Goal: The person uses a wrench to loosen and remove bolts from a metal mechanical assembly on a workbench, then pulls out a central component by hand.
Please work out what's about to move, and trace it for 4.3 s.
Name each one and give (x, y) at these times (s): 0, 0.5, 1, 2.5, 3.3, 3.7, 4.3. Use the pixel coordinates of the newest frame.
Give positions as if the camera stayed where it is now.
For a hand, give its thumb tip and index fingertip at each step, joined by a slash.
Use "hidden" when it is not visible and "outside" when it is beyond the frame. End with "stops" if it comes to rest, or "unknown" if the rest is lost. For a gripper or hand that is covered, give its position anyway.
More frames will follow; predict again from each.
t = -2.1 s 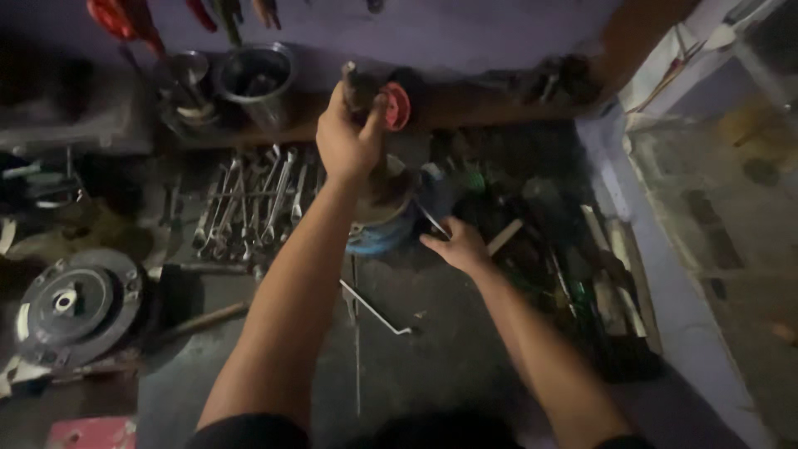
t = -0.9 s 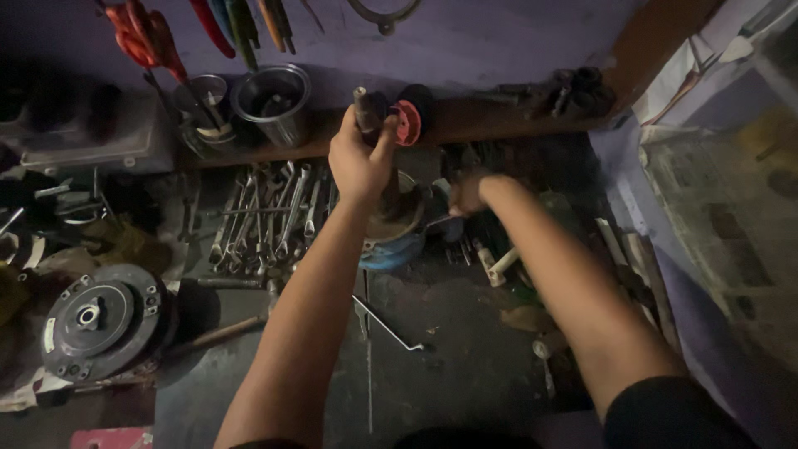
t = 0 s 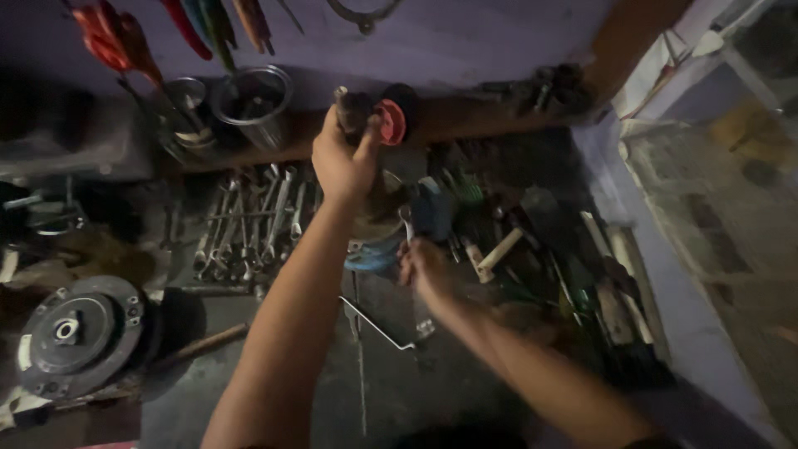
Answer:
silver ring wrench: (415, 277) (460, 217) (456, 207) (367, 298) (466, 201) (448, 190) (369, 270)
right hand: (415, 245)/(405, 252) (418, 229)/(431, 233) (426, 225)/(442, 228) (382, 255)/(375, 266) (432, 216)/(435, 219) (423, 211)/(425, 208) (388, 242)/(374, 248)

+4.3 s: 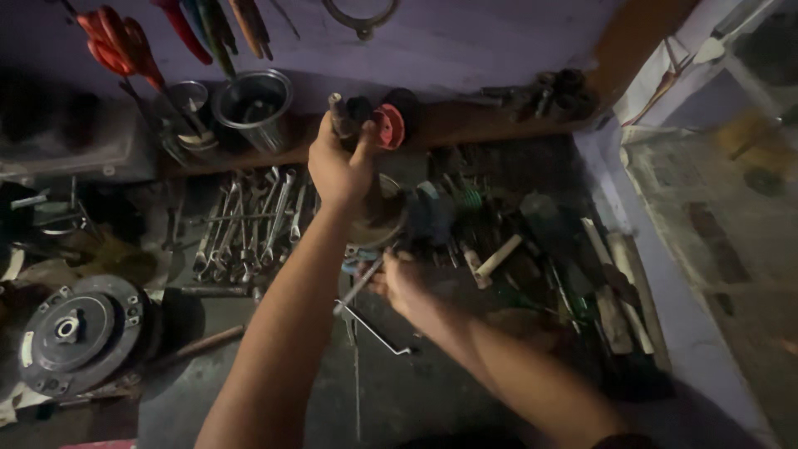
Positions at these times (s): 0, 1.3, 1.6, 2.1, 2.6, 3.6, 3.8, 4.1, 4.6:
silver ring wrench: (368, 276) (456, 205) (429, 281) (382, 289) (457, 216) (451, 207) (442, 191) (453, 204) (418, 294)
right hand: (388, 247)/(374, 254) (421, 224)/(430, 215) (408, 248)/(412, 264) (390, 271)/(381, 278) (439, 220)/(453, 225) (432, 218)/(438, 211) (428, 204)/(430, 197) (431, 220)/(437, 213) (415, 261)/(408, 273)

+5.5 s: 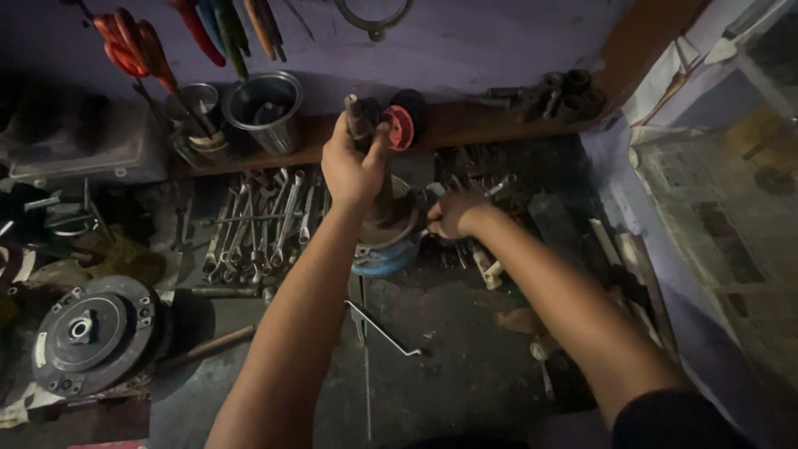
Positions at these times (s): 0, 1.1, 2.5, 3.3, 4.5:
silver ring wrench: (466, 208) (389, 309) (460, 199) (408, 294) (482, 241)
right hand: (431, 230)/(431, 228) (386, 270)/(378, 282) (427, 228)/(436, 217) (412, 243)/(404, 259) (469, 235)/(471, 240)

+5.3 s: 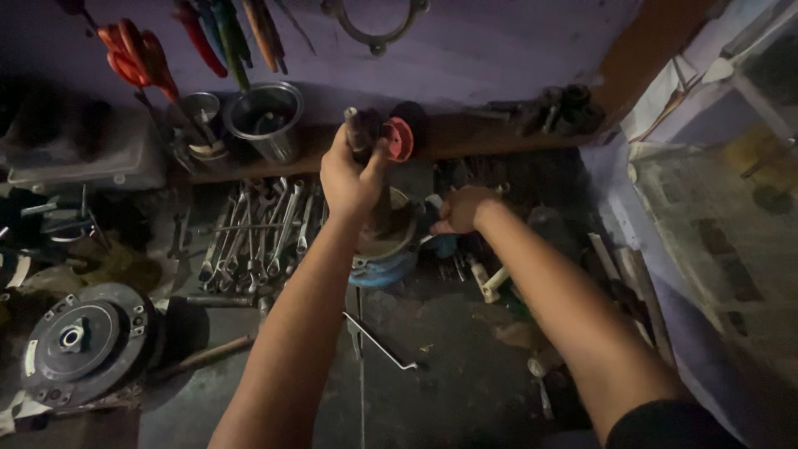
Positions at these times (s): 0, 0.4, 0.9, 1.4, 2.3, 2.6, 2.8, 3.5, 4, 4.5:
silver ring wrench: (461, 217) (470, 252) (372, 290) (451, 286) (467, 230) (422, 299) (373, 288) (474, 256) (478, 234) (461, 215)
right hand: (434, 233)/(448, 223) (435, 246)/(461, 264) (393, 261)/(377, 273) (435, 257)/(434, 281) (425, 240)/(444, 252) (412, 254)/(409, 277) (393, 254)/(386, 259) (452, 250)/(456, 256) (462, 240)/(480, 234) (441, 221)/(454, 212)

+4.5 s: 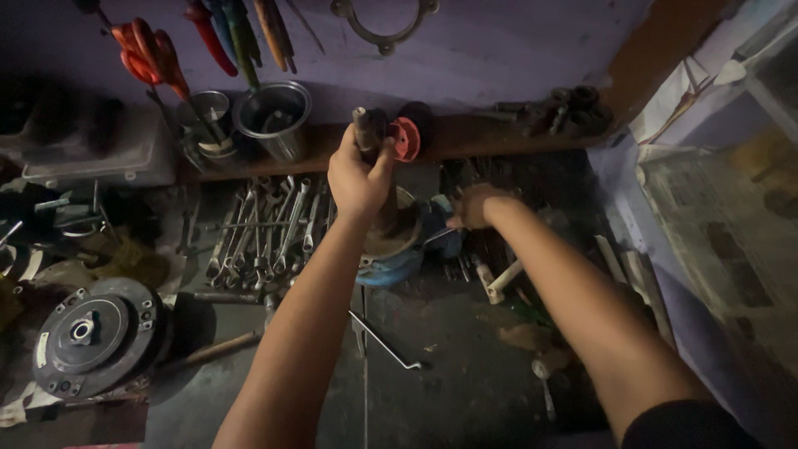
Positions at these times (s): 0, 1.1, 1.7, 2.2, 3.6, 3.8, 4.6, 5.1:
silver ring wrench: (468, 218) (426, 304) (485, 245) (469, 215) (475, 258) (475, 263) (481, 218) (466, 205)
right hand: (447, 224)/(461, 216) (426, 282)/(422, 300) (466, 243)/(468, 242) (433, 233)/(446, 221) (437, 248)/(450, 257) (437, 247)/(448, 261) (434, 238)/(454, 237) (429, 232)/(441, 219)

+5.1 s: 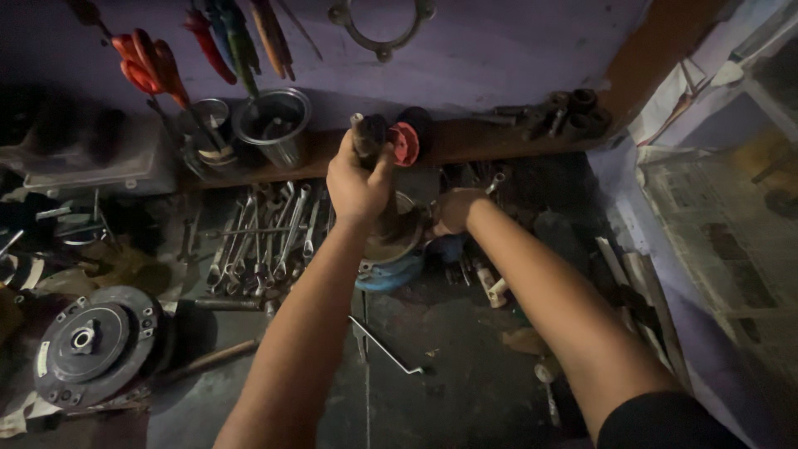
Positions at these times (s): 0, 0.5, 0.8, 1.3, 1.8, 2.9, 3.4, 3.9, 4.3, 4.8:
silver ring wrench: (464, 210) (470, 224) (472, 232) (477, 244) (479, 253) (478, 265) (480, 270) (470, 285) (471, 285) (465, 291)
right hand: (428, 238)/(439, 224) (431, 241)/(444, 237) (430, 238)/(443, 235) (434, 244)/(455, 251) (433, 247)/(457, 260) (432, 248)/(454, 264) (433, 250)/(455, 275) (429, 258)/(449, 284) (432, 267)/(448, 279) (435, 271)/(448, 286)

